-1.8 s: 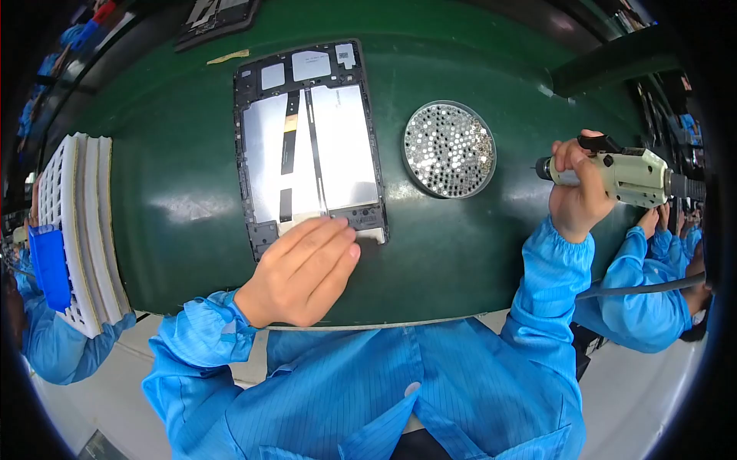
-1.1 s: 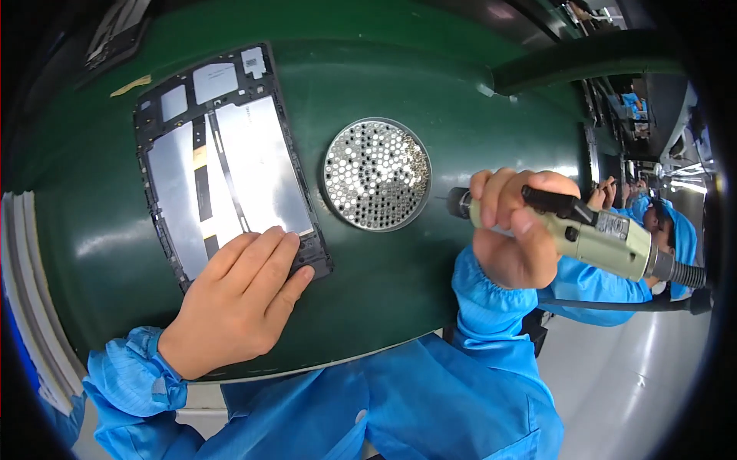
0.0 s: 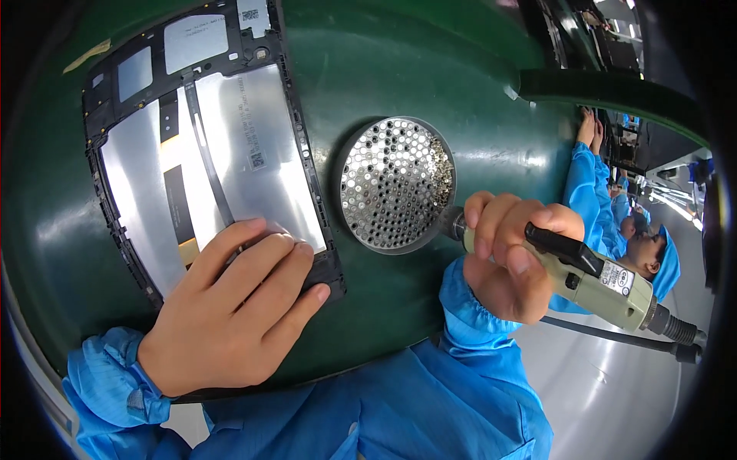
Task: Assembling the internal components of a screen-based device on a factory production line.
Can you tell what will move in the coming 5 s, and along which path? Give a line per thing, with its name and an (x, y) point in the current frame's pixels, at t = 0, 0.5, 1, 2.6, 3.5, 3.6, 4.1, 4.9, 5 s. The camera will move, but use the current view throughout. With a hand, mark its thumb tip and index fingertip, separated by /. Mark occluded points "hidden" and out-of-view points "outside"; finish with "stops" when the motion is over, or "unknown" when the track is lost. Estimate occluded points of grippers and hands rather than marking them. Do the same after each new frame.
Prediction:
pale green electric screwdriver: (582, 274) (534, 340) (536, 312) (575, 213) (571, 325) (512, 374) (492, 390) (578, 200) (574, 191)
open tablet with silver panel: (207, 155) (252, 149) (270, 149) hidden (256, 134) (259, 137) (266, 137) (235, 124) (229, 124)
left hand: (290, 307)/(315, 293) (326, 277)/(338, 252) (357, 263)/(358, 233) unknown
right hand: (518, 261)/(553, 212) (467, 348)/(516, 308) (457, 326)/(504, 281) (520, 199)/(547, 156) (514, 331)/(571, 286) (437, 372)/(487, 336) (390, 360)/(429, 340) (537, 177)/(559, 158) (532, 170)/(553, 149)

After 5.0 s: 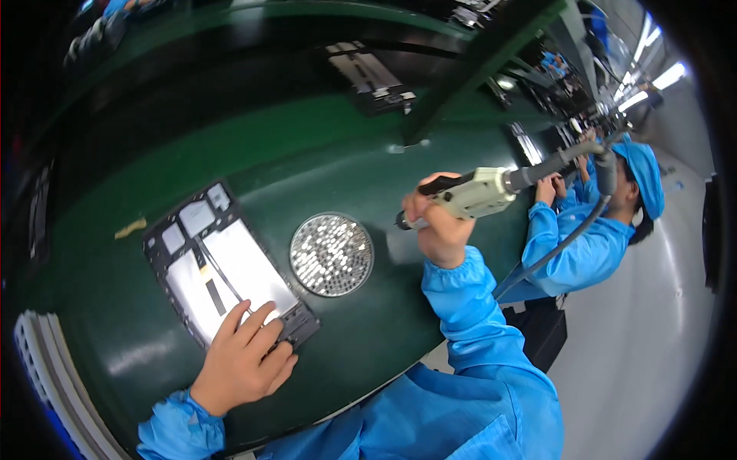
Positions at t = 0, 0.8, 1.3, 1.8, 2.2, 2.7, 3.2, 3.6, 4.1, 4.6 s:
pale green electric screwdriver: (470, 195) (457, 200) (457, 194) (460, 192) (476, 189) (479, 187) (479, 184) (483, 191) (462, 219) (422, 215)
open tablet with silver panel: (226, 274) (160, 134) (80, 193) stops
open tablet with silver panel: (368, 77) (368, 77) (352, 69) (321, 101) (228, 293) (234, 295) (236, 290) (237, 287) (228, 265) (224, 259)
left hand: (286, 362)/(283, 350) (199, 164)/(193, 124) (359, 122)/(358, 90) (285, 150)/(313, 114) (237, 352)/(243, 321) (301, 369)/(307, 354) (304, 348)/(309, 333) (305, 348)/(305, 335) (295, 354)/(300, 336) (300, 346)/(308, 325)
right hand: (425, 206)/(430, 180) (428, 205)/(439, 184) (431, 198)/(443, 174) (433, 198)/(449, 172) (435, 193)/(447, 168) (438, 192)/(440, 172) (436, 192)/(437, 170) (440, 197)/(440, 175) (426, 238)/(430, 196) (393, 237)/(399, 200)

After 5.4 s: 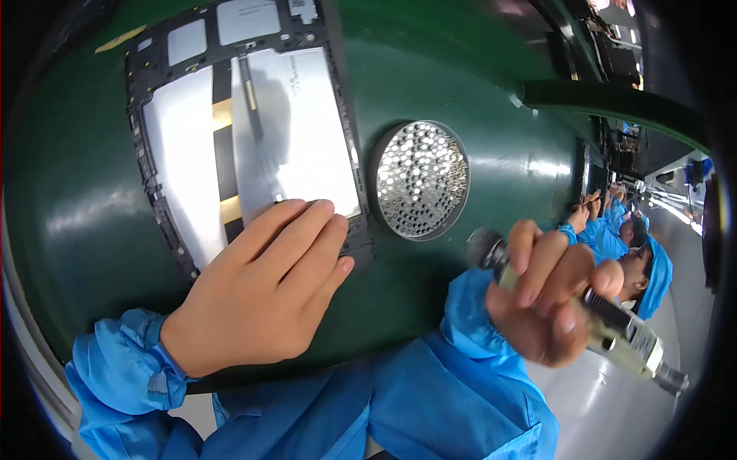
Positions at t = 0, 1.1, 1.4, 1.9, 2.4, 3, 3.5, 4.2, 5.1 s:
pale green electric screwdriver: (593, 316) (526, 327) (571, 255) (561, 167) (594, 161) stops
open tablet with silver panel: (244, 138) (254, 125) (251, 130) (253, 135) (244, 134) (261, 130) (255, 125) (271, 112) (266, 110)
left hand: (313, 285)/(335, 258) (326, 280)/(345, 251) (325, 278)/(350, 250) (325, 273)/(350, 246) (320, 268)/(350, 246) (315, 269)/(355, 250) (322, 253)/(352, 225) (325, 243)/(355, 218) (321, 250)/(353, 218)
right hand: (566, 320)/(612, 270) (420, 303)/(449, 270) (521, 233)/(546, 205) (539, 159)/(556, 138) unknown

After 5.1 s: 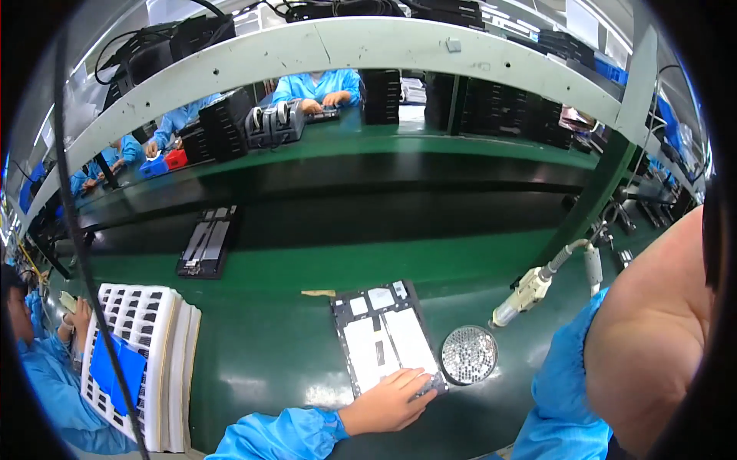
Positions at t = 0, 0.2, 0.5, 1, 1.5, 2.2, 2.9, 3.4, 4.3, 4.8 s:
pale green electric screwdriver: (523, 294) (523, 294) (523, 294) (529, 298) (591, 296) (523, 322) (521, 323) (525, 338) (431, 368) (500, 359)
left hand: (419, 412)/(435, 390) (424, 409)/(438, 389) (425, 405)/(441, 386) (423, 410)/(439, 392) (414, 414)/(429, 398) (416, 411)/(429, 399) (420, 408)/(428, 398) (417, 408)/(420, 402) (420, 408)/(422, 401) (423, 407)/(428, 396)
right hand: (612, 371)/(676, 286) (615, 404)/(677, 327) (594, 444)/(660, 380) (503, 313)/(535, 280) (574, 298)/(576, 270) (508, 338)/(514, 314) (507, 338)/(515, 314) (526, 348)/(532, 313) (448, 399)/(452, 371) (497, 377)/(498, 346)

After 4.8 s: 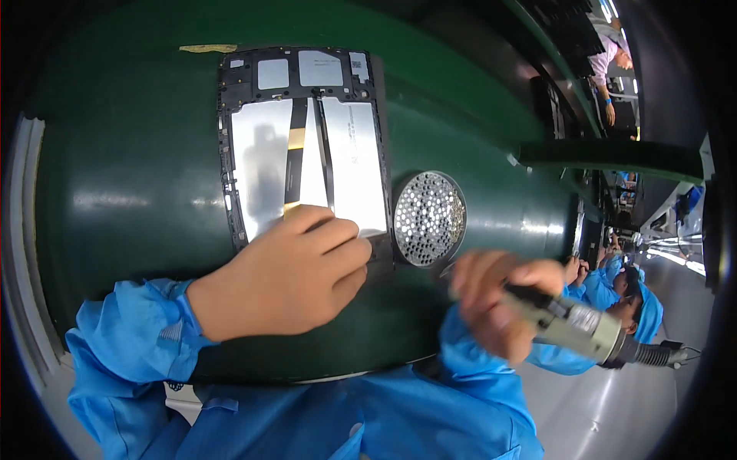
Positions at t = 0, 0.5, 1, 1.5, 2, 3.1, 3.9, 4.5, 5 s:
pale green electric screwdriver: (550, 316) (555, 273) (523, 253) (527, 257) (549, 266) (540, 259) (555, 267) (558, 272) (554, 264)
open tablet with silver panel: (306, 159) (360, 156) (379, 175) (355, 164) (335, 177) outside stops
left hand: (340, 288)/(353, 272) (324, 278)/(344, 271) (323, 280)/(342, 275) (321, 284)/(333, 278) (293, 312)/(316, 302) (632, 303)/(650, 296) unknown
right hand: (498, 316)/(527, 269) (524, 251)/(540, 237) (498, 239)/(515, 226) (493, 242)/(518, 228) (519, 249)/(537, 231) (517, 245)/(532, 231) (530, 253)/(544, 235) (533, 257)/(548, 238) (524, 247)/(544, 231)

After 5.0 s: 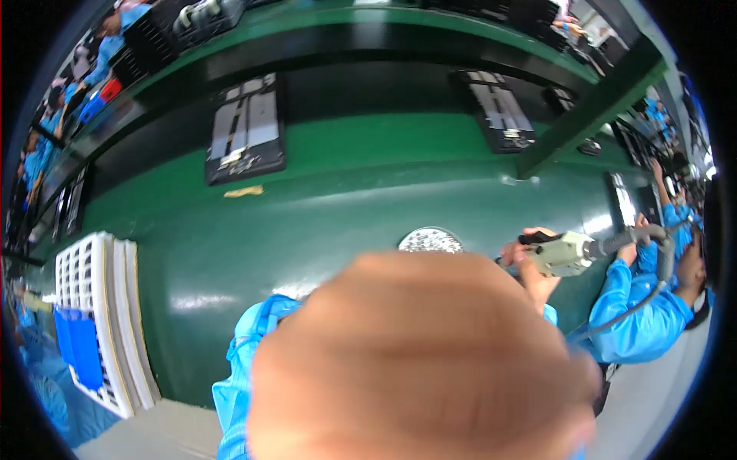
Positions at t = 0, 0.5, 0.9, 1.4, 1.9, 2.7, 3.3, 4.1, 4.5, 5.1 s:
pale green electric screwdriver: (553, 254) (563, 229) (542, 229) (559, 233) (571, 240) (564, 245) (561, 246) (535, 229) (540, 232) (514, 293)
open tablet with silver panel: (497, 110) (497, 110) (476, 109) (419, 125) (356, 264) (359, 256) (355, 256) (354, 239) (358, 239) (354, 250)
left hand: (514, 385)/(524, 386) (451, 165)/(453, 146) (474, 152)/(481, 125) (381, 176)/(419, 135) (333, 334)/(353, 300) (394, 340)/(400, 327) (382, 351)/(389, 335) (405, 319)/(417, 299) (405, 319)/(420, 303) (406, 322)/(414, 305)
right hand: (516, 253)/(531, 229) (538, 226)/(546, 210) (529, 233)/(539, 213) (537, 234)/(541, 218) (539, 236)/(542, 211) (537, 243)/(539, 212) (537, 247)/(539, 211) (509, 242)/(516, 204) (515, 245)/(522, 209) (487, 316)/(506, 271)

